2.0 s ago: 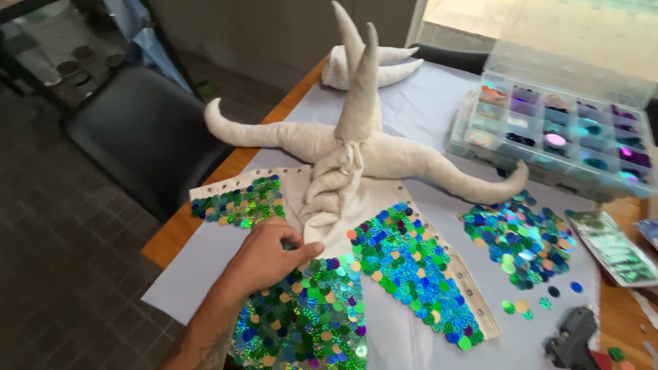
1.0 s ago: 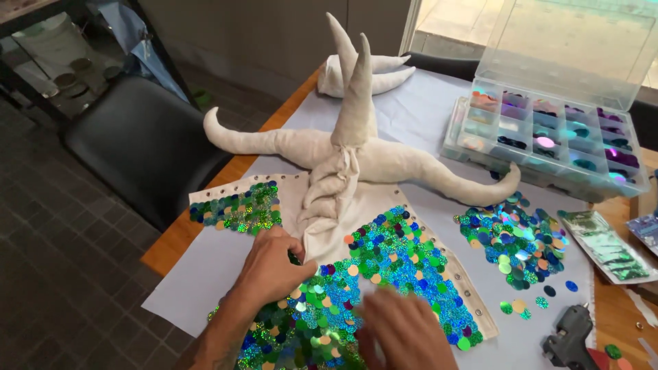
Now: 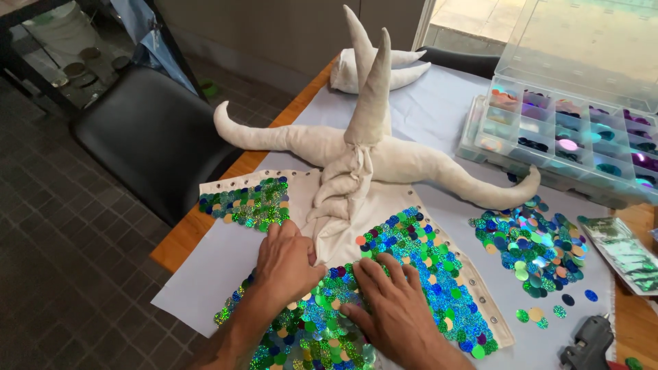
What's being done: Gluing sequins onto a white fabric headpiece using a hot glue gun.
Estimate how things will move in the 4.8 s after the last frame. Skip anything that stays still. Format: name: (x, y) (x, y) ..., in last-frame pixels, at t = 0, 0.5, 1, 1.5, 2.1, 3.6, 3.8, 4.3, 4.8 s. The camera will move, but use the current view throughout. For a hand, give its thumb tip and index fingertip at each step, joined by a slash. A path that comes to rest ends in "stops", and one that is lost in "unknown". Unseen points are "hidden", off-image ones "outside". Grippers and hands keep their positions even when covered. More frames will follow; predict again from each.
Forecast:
black hot glue gun: (591, 344) (591, 344) (591, 344) (591, 344) (591, 344) (591, 344) (591, 344) (591, 344) outside
left hand: (322, 270)/(307, 264) (317, 254)/(302, 256) (316, 260)/(310, 260) (326, 275)/(305, 252) (329, 260)/(304, 246) (252, 213)/(251, 213) (233, 217)/(230, 220) (445, 323)/(462, 315) (521, 323)/(526, 305)
right hand: (344, 309)/(359, 267) (337, 308)/(352, 269) (324, 317)/(331, 271) (335, 317)/(351, 273) (331, 323)/(352, 271) (336, 328)/(352, 279) (356, 346)/(360, 307) outside outside

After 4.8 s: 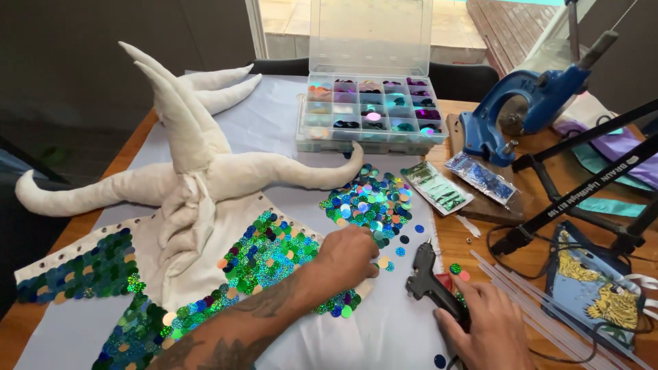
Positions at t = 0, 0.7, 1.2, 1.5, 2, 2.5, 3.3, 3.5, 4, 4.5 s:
black hot glue gun: (430, 285) (433, 276) (340, 272) (318, 275) (262, 268) (241, 262) (232, 258) (234, 259) (236, 259) (256, 259)
dark green round sequin: hidden hidden (207, 275) (202, 279) (196, 280) (200, 277) (207, 273) (208, 274) (211, 276) (223, 278)
left hand: (373, 274)/(374, 257) (278, 247)/(281, 237) (197, 277)/(201, 273) (193, 280)/(196, 279) (193, 281)/(198, 275) (205, 274)/(203, 270) (200, 273)/(200, 269) (200, 273)/(200, 272) (205, 273)/(205, 273) (219, 276)/(213, 276)
right hand: (442, 314)/(457, 274) (442, 294)/(449, 271) (340, 284)/(339, 291) (318, 279)/(320, 299) (257, 282)/(286, 301) (239, 271)/(267, 290) (230, 267)/(262, 285) (232, 267)/(264, 286) (234, 271)/(268, 292) (255, 261)/(270, 296)

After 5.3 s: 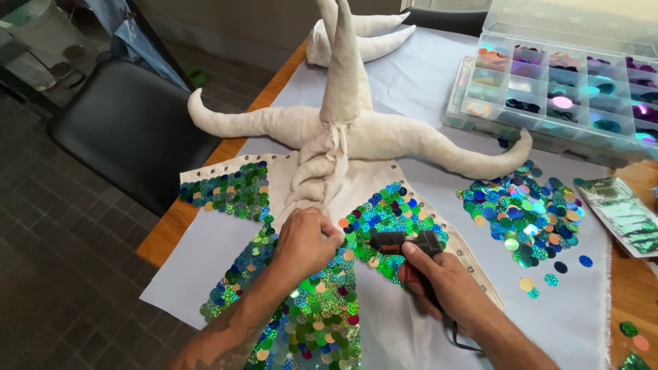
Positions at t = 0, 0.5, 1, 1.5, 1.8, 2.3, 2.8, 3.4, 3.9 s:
left hand: (337, 237)/(331, 236) (338, 234)/(331, 237) (336, 232)/(329, 236) (320, 237)/(331, 229) (317, 251)/(335, 240) (319, 273)/(329, 224) (316, 266)/(337, 222) (312, 266)/(326, 224) (315, 267)/(332, 223)

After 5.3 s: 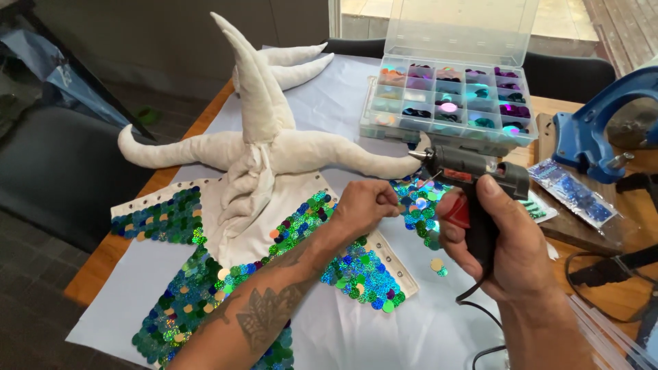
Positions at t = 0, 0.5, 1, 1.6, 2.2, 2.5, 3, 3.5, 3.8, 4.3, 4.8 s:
black hot glue gun: (476, 180) (428, 199) (304, 240) (291, 235) (297, 235) (315, 235) (323, 236) (326, 232) stops
green round sequin: (400, 209) (346, 214) (246, 241) (252, 243) (260, 243) (263, 247) (271, 248) (264, 249) (257, 247) stops
left hand: (398, 213)/(394, 205) (340, 214)/(343, 205) (243, 242)/(243, 238) (247, 242)/(250, 235) (254, 241)/(254, 239) (259, 245)/(258, 244) (264, 245)/(261, 245) (257, 241)/(253, 242) (236, 260)/(253, 254) (224, 252)/(242, 242) (244, 278)/(261, 251)
right hand: (496, 180)/(447, 210) (428, 202)/(404, 226) (290, 248)/(310, 264) (277, 245)/(307, 264) (283, 241)/(307, 267) (307, 236)/(317, 269) (320, 234)/(324, 269) (324, 228)/(331, 266) (327, 228)/(332, 266) stops

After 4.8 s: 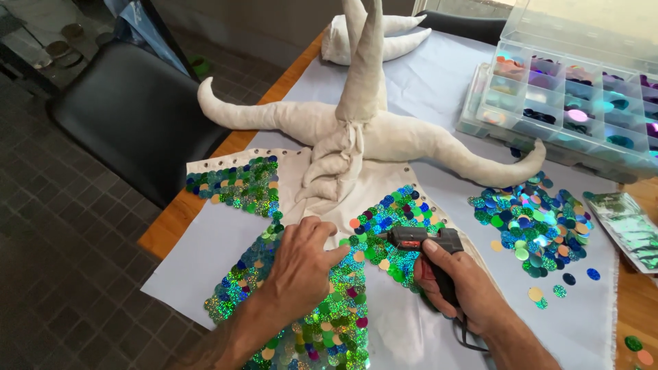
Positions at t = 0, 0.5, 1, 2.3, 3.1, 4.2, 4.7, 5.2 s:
black hot glue gun: (431, 244) (430, 244) (449, 244) outside outside outside (428, 254) (377, 238)
left hand: (325, 274)/(347, 249) (314, 259)/(342, 228) (329, 257)/(353, 220) (500, 213)/(507, 201) (487, 213)/(489, 211) (478, 219)/(482, 208) (338, 238)/(339, 231) (322, 248)/(321, 244)
right hand: (433, 242)/(424, 279) (431, 240)/(424, 280) (456, 242)/(441, 277) outside outside outside/(645, 267) (418, 265)/(424, 285) (362, 247)/(386, 271)

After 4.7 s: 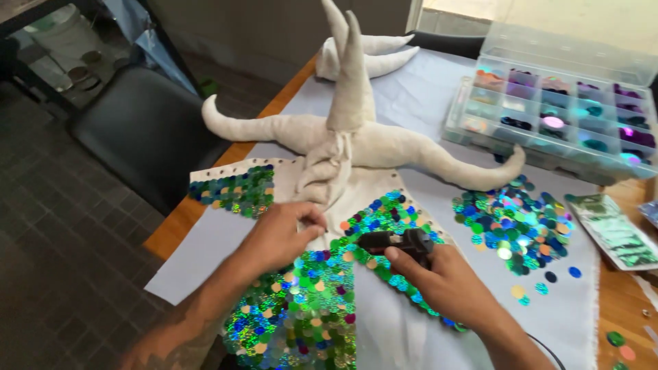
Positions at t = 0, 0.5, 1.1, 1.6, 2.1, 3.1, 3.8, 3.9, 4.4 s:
black hot glue gun: (405, 245) (359, 232) (351, 229) (353, 229) (384, 233) stops
left hand: (322, 231)/(324, 225) (307, 241)/(306, 237) (306, 235)/(305, 231) (311, 233)/(312, 228) (318, 236)/(314, 224) (319, 240)/(318, 227) (293, 236)/(303, 230) (291, 245)/(306, 238) (293, 249)/(314, 243)
right hand: (394, 253)/(402, 274) (345, 240)/(369, 264) (340, 239)/(371, 263) (341, 238)/(372, 264) (378, 233)/(386, 270) stops

